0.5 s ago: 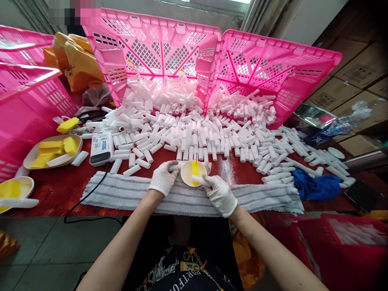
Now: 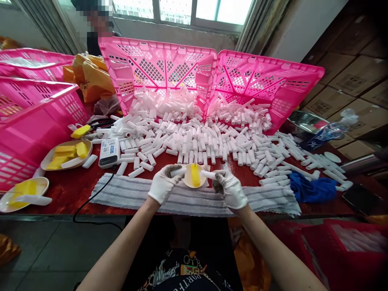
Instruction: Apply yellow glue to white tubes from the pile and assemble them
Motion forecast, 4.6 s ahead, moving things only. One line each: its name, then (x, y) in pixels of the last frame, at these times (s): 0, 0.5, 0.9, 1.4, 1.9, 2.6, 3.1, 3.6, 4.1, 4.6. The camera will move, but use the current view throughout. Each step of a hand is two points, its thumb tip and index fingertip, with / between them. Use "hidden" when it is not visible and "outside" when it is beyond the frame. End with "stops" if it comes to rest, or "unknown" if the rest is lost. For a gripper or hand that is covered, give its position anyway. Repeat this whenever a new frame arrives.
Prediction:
white plastic tube: (209, 175) (210, 196) (222, 207) hidden hidden hidden hidden hidden hidden hidden
white tube sleeve: (178, 172) (198, 195) (214, 206) hidden hidden hidden hidden hidden hidden hidden
white plastic tube: hidden hidden hidden hidden (229, 162) (200, 174) (201, 178) (204, 182) (208, 187) (210, 202)
white tube sleeve: (136, 172) (136, 172) (136, 172) (149, 165) (165, 166) (178, 169) (177, 170) (175, 178) (189, 188) (202, 202)
left hand: (185, 174)/(181, 167) (200, 182)/(198, 197) (212, 191)/(214, 204) (149, 165)/(151, 161) (169, 168)/(171, 165) (181, 171)/(179, 166) (182, 171)/(180, 166) (182, 179)/(176, 174) (194, 191)/(193, 185) (198, 187)/(200, 202)
right hand: (217, 173)/(214, 175) (208, 192)/(211, 195) (227, 195)/(225, 205) unknown

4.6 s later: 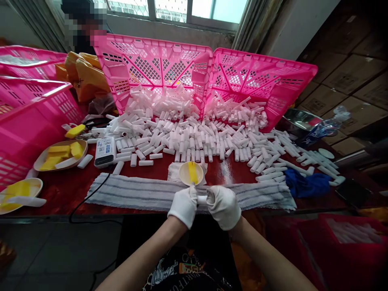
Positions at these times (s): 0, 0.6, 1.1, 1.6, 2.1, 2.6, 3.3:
white plastic tube: (206, 200) (226, 204) hidden hidden hidden hidden hidden
white tube sleeve: (199, 200) (219, 204) hidden hidden hidden hidden hidden
white plastic tube: hidden hidden hidden hidden (196, 168) (196, 173) (196, 179)
white tube sleeve: hidden hidden (149, 164) (166, 163) (172, 164) (172, 164) (174, 167)
left hand: (194, 185)/(197, 199) (215, 191)/(216, 200) (152, 165)/(152, 160) (171, 163)/(168, 160) (178, 165)/(175, 160) (175, 161)/(176, 160) (177, 164)/(177, 163)
right hand: (207, 191)/(208, 199) (231, 190)/(226, 198) unknown

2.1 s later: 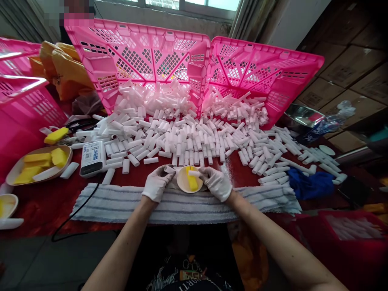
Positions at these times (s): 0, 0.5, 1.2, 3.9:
white plastic tube: (196, 174) (196, 179) (196, 186) hidden
left hand: (176, 172)/(173, 166) (172, 168)/(173, 166) (174, 171)/(174, 169) (171, 165)/(167, 160)
right hand: (199, 174)/(198, 172) (200, 182)/(198, 177) (198, 186)/(197, 188) unknown

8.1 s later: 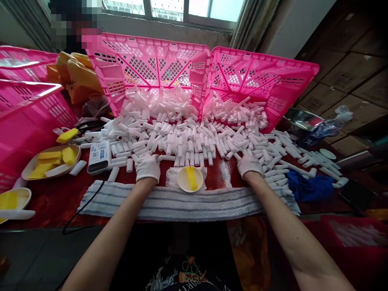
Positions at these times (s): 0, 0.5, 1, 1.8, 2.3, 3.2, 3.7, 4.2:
white plastic tube: hidden (194, 173) (195, 176) (196, 184) (198, 190) (205, 193) (214, 213) hidden
white tube sleeve: hidden (169, 172) (173, 172) (172, 174) (172, 183) (189, 196) (208, 212) hidden
left hand: (159, 161)/(158, 157) (173, 171)/(172, 163) (175, 174)/(174, 168) (175, 177)/(173, 171) (179, 184)/(176, 176) (196, 198)/(195, 192) (207, 196)/(209, 211) (171, 161)/(168, 155)

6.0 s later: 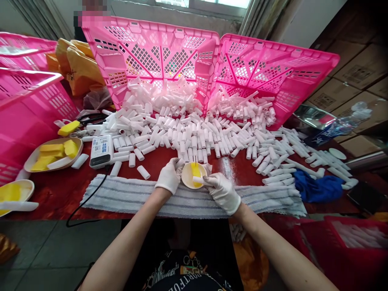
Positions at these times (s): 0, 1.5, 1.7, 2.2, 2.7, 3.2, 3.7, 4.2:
white plastic tube: (201, 180) (215, 189) (212, 194) (222, 206) hidden hidden hidden hidden
white tube sleeve: (179, 165) (200, 192) (199, 195) (213, 205) hidden hidden hidden hidden
left hand: (184, 164)/(181, 161) (203, 196)/(201, 188) (199, 188)/(199, 197) (208, 194)/(210, 201) (195, 194)/(186, 161) stops
right hand: (203, 183)/(202, 178) (219, 179)/(218, 185) (212, 189)/(212, 189) (227, 192)/(223, 201) (220, 181)/(220, 169) (207, 154)/(205, 157) (205, 159)/(205, 165) (213, 165)/(213, 169)

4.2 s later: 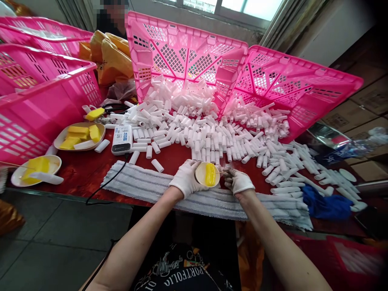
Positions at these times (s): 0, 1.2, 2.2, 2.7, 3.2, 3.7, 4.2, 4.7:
white plastic tube: hidden hidden (214, 173) (215, 178) (228, 174) (233, 181) (230, 192) (235, 194)
white tube sleeve: hidden hidden (169, 162) (187, 167) (192, 170) (215, 181) (222, 190) (228, 192)
left hand: (210, 189)/(203, 162) (166, 165)/(173, 155) (176, 165)/(172, 162) (194, 168)/(189, 164) (200, 171)/(195, 167) (221, 185)/(217, 179) (222, 176)/(217, 192) (224, 176)/(223, 190)

